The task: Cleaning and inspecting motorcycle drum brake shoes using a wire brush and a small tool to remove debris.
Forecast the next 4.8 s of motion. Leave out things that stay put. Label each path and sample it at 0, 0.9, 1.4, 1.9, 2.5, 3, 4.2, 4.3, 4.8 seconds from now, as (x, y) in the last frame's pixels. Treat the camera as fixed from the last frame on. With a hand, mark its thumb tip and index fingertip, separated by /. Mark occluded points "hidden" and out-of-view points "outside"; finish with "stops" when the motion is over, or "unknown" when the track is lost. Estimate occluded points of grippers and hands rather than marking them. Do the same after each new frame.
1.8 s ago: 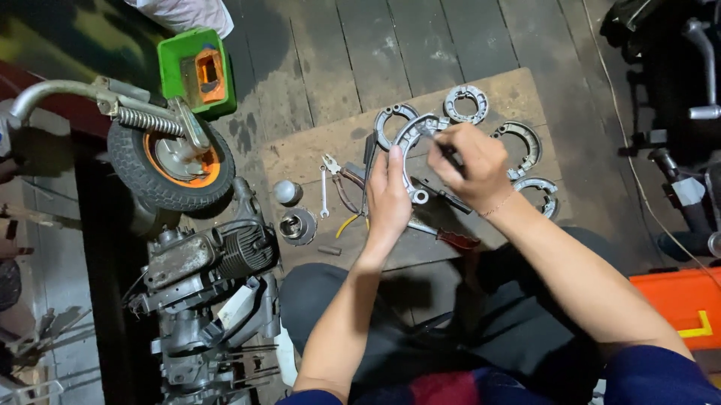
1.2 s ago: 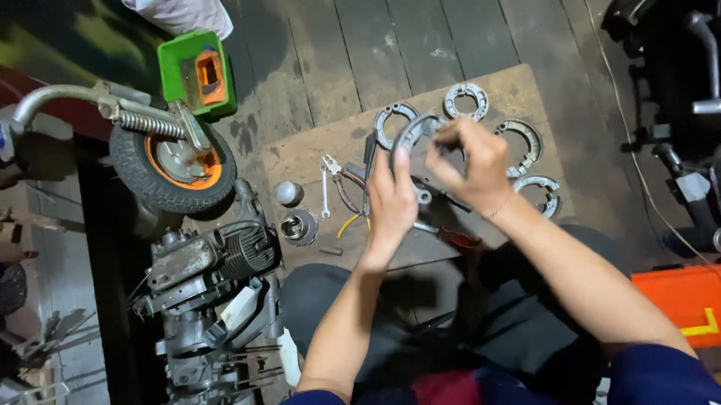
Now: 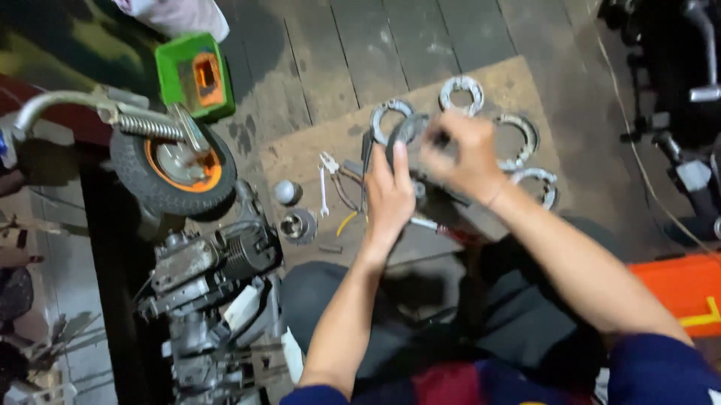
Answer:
large curved metal brake shoe: (399, 137) (402, 144) (399, 153) (402, 157) (410, 155) (400, 153) (384, 142) (386, 141) (398, 150)
small dark-handled wire brush: (437, 144) (437, 152) (438, 168) (439, 165) (441, 166) (438, 161) (483, 126) (477, 132) (444, 182)
left hand: (401, 157)/(401, 154) (407, 164)/(406, 161) (399, 163)/(402, 159) (387, 159)/(399, 163) (398, 152)/(392, 161) (397, 160)/(400, 161) (366, 153)/(390, 171) (371, 154)/(393, 171) (371, 154)/(402, 179)
right hand: (411, 162)/(420, 155) (414, 156)/(428, 155) (424, 162)/(433, 152) (427, 148)/(436, 149) (414, 166)/(427, 161) (430, 143)/(441, 145) (465, 118)/(476, 115) (454, 122)/(475, 111) (420, 165)/(430, 167)

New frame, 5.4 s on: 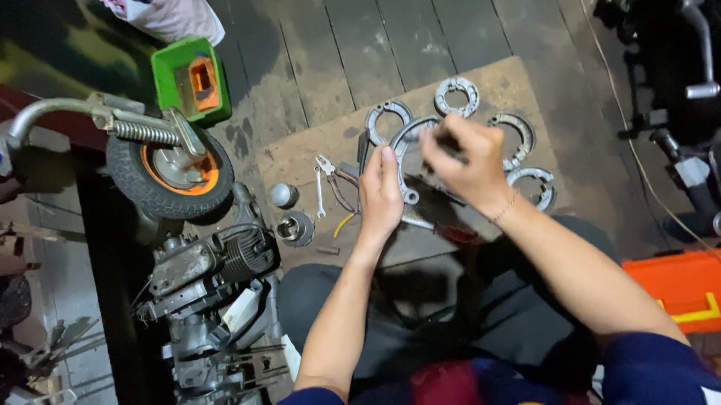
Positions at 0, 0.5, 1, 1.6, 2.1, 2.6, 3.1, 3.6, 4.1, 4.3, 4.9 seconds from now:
small dark-handled wire brush: (446, 146) (442, 143) (430, 160) (443, 148) (433, 162) (459, 137) (446, 149) (452, 144) (449, 135) stops
left hand: (387, 146)/(394, 138) (388, 146)/(401, 141) (374, 142)/(403, 168) (396, 149)/(406, 146) (389, 146)/(402, 143) (387, 141)/(405, 146) (391, 142)/(406, 150) (384, 144)/(410, 151) (383, 147)/(397, 139) (386, 146)/(396, 137) (402, 150)/(405, 138)
right hand: (428, 119)/(441, 140) (417, 135)/(430, 147) (407, 164)/(422, 157) (414, 159)/(426, 154) (418, 156)/(431, 149) (432, 134)/(446, 129) (420, 138)/(435, 141) (429, 143)/(441, 142) (425, 131)/(443, 135) (440, 120)/(456, 120) (427, 138)/(442, 135)

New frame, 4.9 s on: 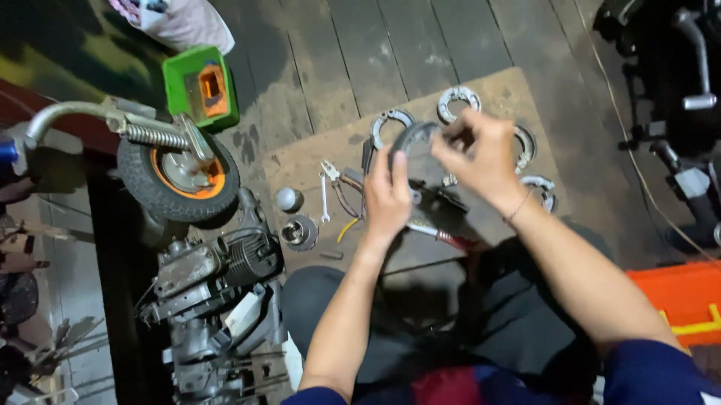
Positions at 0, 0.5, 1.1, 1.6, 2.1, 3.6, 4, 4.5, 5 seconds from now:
large curved metal brake shoe: (400, 146) (404, 152) (403, 153) (402, 158) (385, 144) (402, 154) (400, 147) stops
small dark-handled wire brush: (453, 144) (453, 162) (440, 167) (455, 148) (485, 122) (438, 174) (454, 151) (459, 142) (439, 172)
left hand: (403, 161)/(406, 151) (404, 162)/(406, 148) (386, 159)/(403, 162) (391, 157)/(402, 153) (359, 145)/(388, 177) (384, 160)/(404, 152) (390, 162)/(403, 149) (386, 160)/(401, 149) (382, 154)/(411, 173)
right hand: (428, 151)/(442, 148) (440, 159)/(452, 148) (423, 160)/(438, 151) (436, 140)/(450, 137) (482, 109)/(494, 109) (420, 152)/(436, 157) (425, 157)/(439, 157) (433, 139)/(444, 146) (418, 161)/(431, 161)

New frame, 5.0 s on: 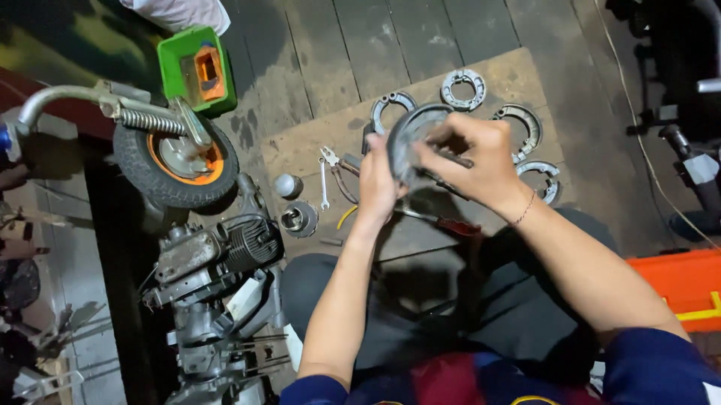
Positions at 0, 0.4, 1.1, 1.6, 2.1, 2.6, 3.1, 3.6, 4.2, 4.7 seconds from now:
large curved metal brake shoe: (404, 126) (406, 140) (405, 145) (400, 144) (402, 148) (407, 148) (406, 143) (406, 150) (410, 156) (412, 156)
small dark-handled wire brush: (444, 154) (433, 175) (419, 181) (434, 172) (415, 203) (414, 202) (417, 188) (415, 197) (432, 188) (417, 197)
left hand: (384, 135)/(414, 155) (370, 139)/(400, 133) (370, 145)/(409, 113) (353, 141)/(406, 104) (359, 146)/(421, 117) (350, 142)/(405, 134) (360, 125)/(423, 122) (362, 133)/(426, 121) (381, 125)/(426, 140) (385, 136)/(424, 156)
right hand: (422, 143)/(436, 143) (401, 174)/(417, 173) (387, 188)/(403, 184) (408, 154)/(425, 162) (385, 188)/(399, 193) (383, 189)/(395, 192) (383, 190)/(398, 193) (391, 190)/(404, 190) (414, 188)/(425, 186) (394, 184)/(397, 188)

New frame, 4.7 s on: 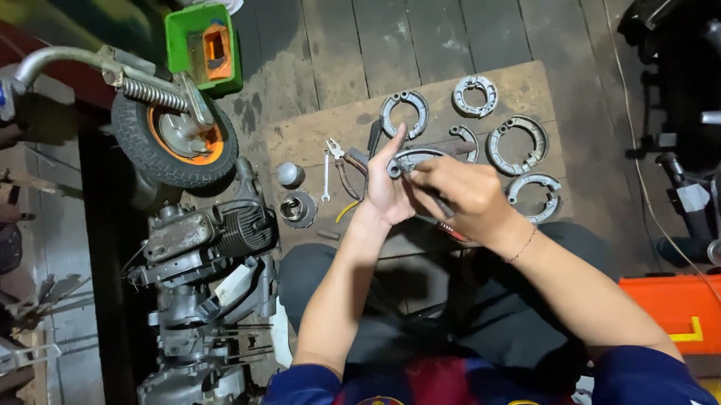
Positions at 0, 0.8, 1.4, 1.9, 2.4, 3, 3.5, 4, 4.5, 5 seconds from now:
large curved metal brake shoe: (424, 155) (405, 143) (408, 135) (402, 135) (403, 136) (357, 123) (371, 128) (366, 130) stops
small dark-handled wire brush: (431, 196) (489, 159) (443, 155) (458, 156) (442, 171) (482, 139) (467, 166) (442, 205) (456, 175) (427, 216)
left hand: (398, 132)/(436, 156) (355, 115)/(419, 127) (363, 136)/(410, 120) (377, 137)/(402, 106) (382, 153)/(403, 108) (302, 138)/(352, 94) (320, 140)/(365, 98) (321, 138)/(368, 102) (328, 141)/(378, 108) (321, 136)/(367, 104)
right hand: (408, 180)/(411, 184) (455, 149)/(468, 142) (410, 160)/(427, 166) (430, 137)/(451, 149) (415, 146)/(434, 161) (459, 122)/(474, 132) (432, 150)/(444, 155) (424, 205)/(433, 203) (427, 163)/(437, 162) (419, 218)/(417, 214)

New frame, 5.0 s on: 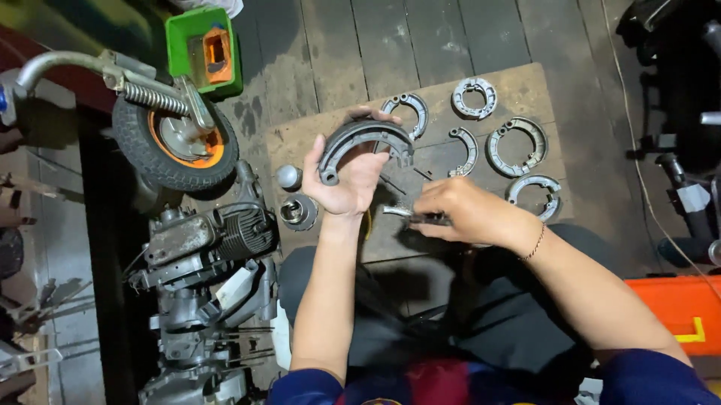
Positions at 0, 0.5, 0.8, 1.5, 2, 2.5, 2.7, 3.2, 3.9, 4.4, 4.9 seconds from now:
large curved metal brake shoe: (362, 132) (386, 147) (372, 140) (374, 139) (355, 136) (359, 132) (356, 131) (369, 135) (363, 141) (374, 135) (361, 142)
small dark-handled wire brush: (427, 218) (447, 184) (443, 181) (443, 192) (433, 201) (442, 186) (421, 219) (555, 186) (414, 213) (446, 192) (438, 194)
left hand: (320, 138)/(367, 105) (357, 155)/(398, 121) (334, 145)/(379, 113) (328, 142)/(380, 109) (309, 137)/(356, 108) (310, 131)/(355, 104) (312, 132)/(356, 102) (335, 141)/(381, 110) (318, 132)/(362, 113) (309, 139)/(383, 116) (330, 146)/(371, 118)
right hand: (419, 220)/(417, 216) (412, 179)/(433, 180) (418, 184)/(435, 186) (425, 204)/(438, 200) (424, 214)/(433, 197) (424, 201)/(437, 192) (417, 247)/(421, 235) (503, 151)/(534, 148) (411, 227)/(415, 212) (414, 191)/(427, 188) (418, 192)/(428, 192)

